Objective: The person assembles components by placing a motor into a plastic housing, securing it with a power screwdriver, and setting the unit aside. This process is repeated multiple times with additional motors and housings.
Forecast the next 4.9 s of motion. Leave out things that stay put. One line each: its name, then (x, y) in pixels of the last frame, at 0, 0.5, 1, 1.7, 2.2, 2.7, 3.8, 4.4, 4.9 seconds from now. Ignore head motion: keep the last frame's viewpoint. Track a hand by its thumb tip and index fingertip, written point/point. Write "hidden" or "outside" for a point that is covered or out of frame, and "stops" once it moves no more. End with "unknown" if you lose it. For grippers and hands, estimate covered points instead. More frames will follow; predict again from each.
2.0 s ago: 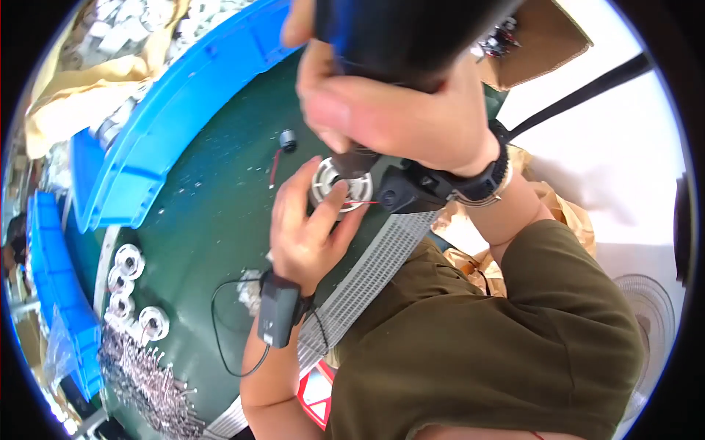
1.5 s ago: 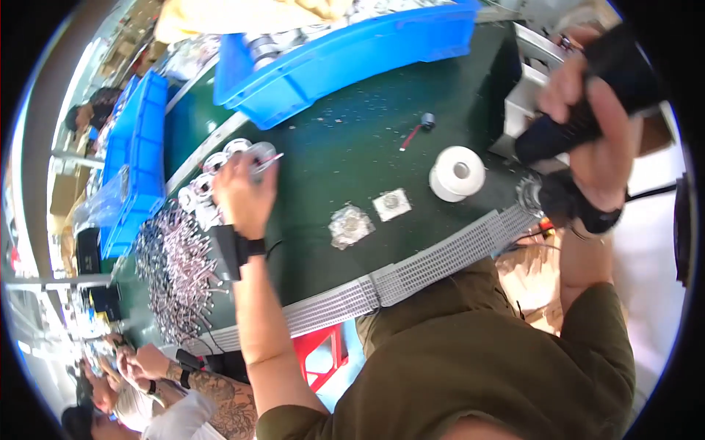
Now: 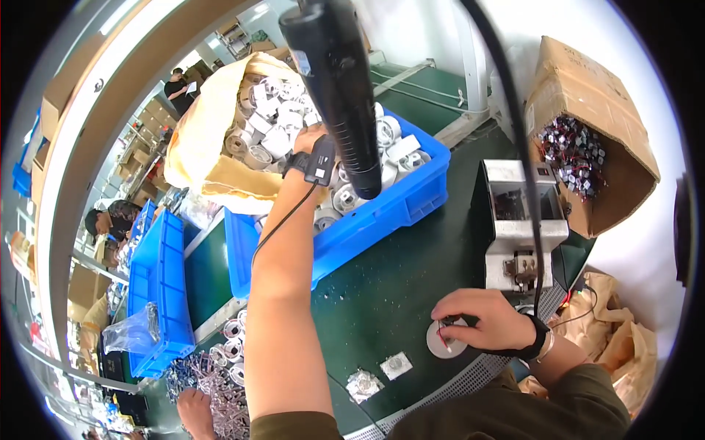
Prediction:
black power screwdriver: (336, 88) (336, 88) (336, 88) (336, 88) (336, 88) (336, 88) (554, 193) (510, 219) (505, 210)
round white plastic housing: hidden (357, 301) (452, 331) (444, 328) (441, 326) (448, 328) (434, 327) (445, 324) (447, 325)
small motor with red wire: (445, 323) (465, 300) (464, 298) (445, 309) (442, 318) (451, 317) (426, 323) (441, 316) (446, 317)
left hand: (330, 129)/(322, 121) (353, 307)/(342, 294) (451, 344)/(456, 319) (450, 345)/(441, 298) (458, 336)/(436, 309) (456, 347)/(426, 312) (433, 342)/(439, 326) (445, 338)/(446, 325) (449, 339)/(448, 325)
right hand: (442, 336)/(436, 318) (473, 321)/(470, 299) (478, 318)/(473, 298) (461, 323)/(454, 312) (454, 332)/(458, 322) (418, 266)/(424, 220) (552, 244)/(561, 210) (500, 303)/(502, 238) (456, 311)/(459, 260)

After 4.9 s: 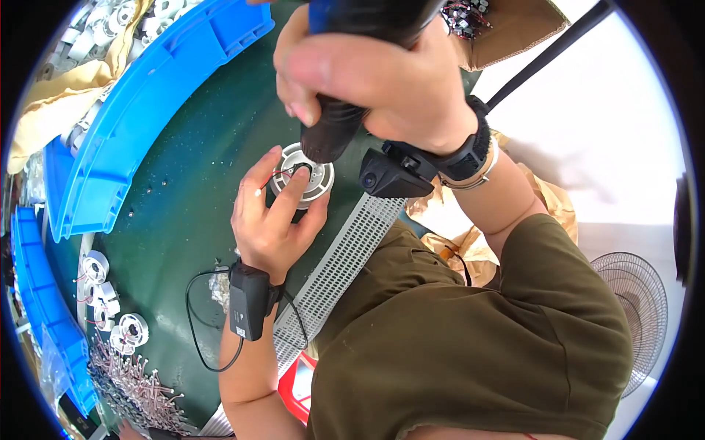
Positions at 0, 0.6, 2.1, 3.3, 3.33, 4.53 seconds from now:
black power screwdriver: (358, 49) (393, 57) (387, 46) (268, 10) (297, 17) outside
round white plastic housing: (303, 174) (305, 174) (306, 174) (314, 175) (311, 173) (201, 158)
left hand: (313, 194)/(302, 171) (314, 190)/(296, 167) (320, 196)/(305, 176) (311, 201)/(299, 176) (316, 195)/(303, 172) (223, 180)/(190, 174)
right hand: (272, 81)/outside (298, 9)/outside (303, 48)/outside (223, 163)/(199, 103) (230, 134)/(211, 81) outside

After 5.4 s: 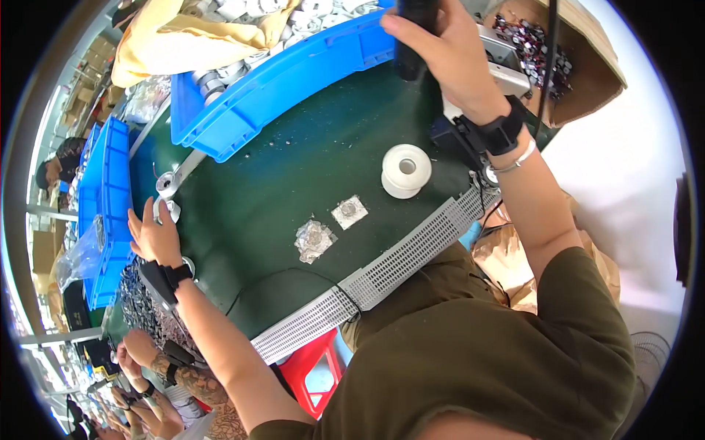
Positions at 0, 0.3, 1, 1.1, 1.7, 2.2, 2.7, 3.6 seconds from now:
black power screwdriver: (416, 24) (276, 0) stops
left hand: (164, 202)/(150, 196) (297, 162)/(282, 143) (278, 153)/(279, 151) (279, 152)/(275, 146) (226, 181)/(230, 170) (293, 277)/(309, 273) (383, 308)/(400, 303) (437, 279)/(448, 280)
right hand: (382, 24)/outside (399, 112)/(412, 56) (423, 251)/(418, 242) (422, 251)/(417, 242) (302, 165)/(298, 158) (276, 168)/(281, 185) (318, 232)/(331, 252) (489, 304)/(490, 301)

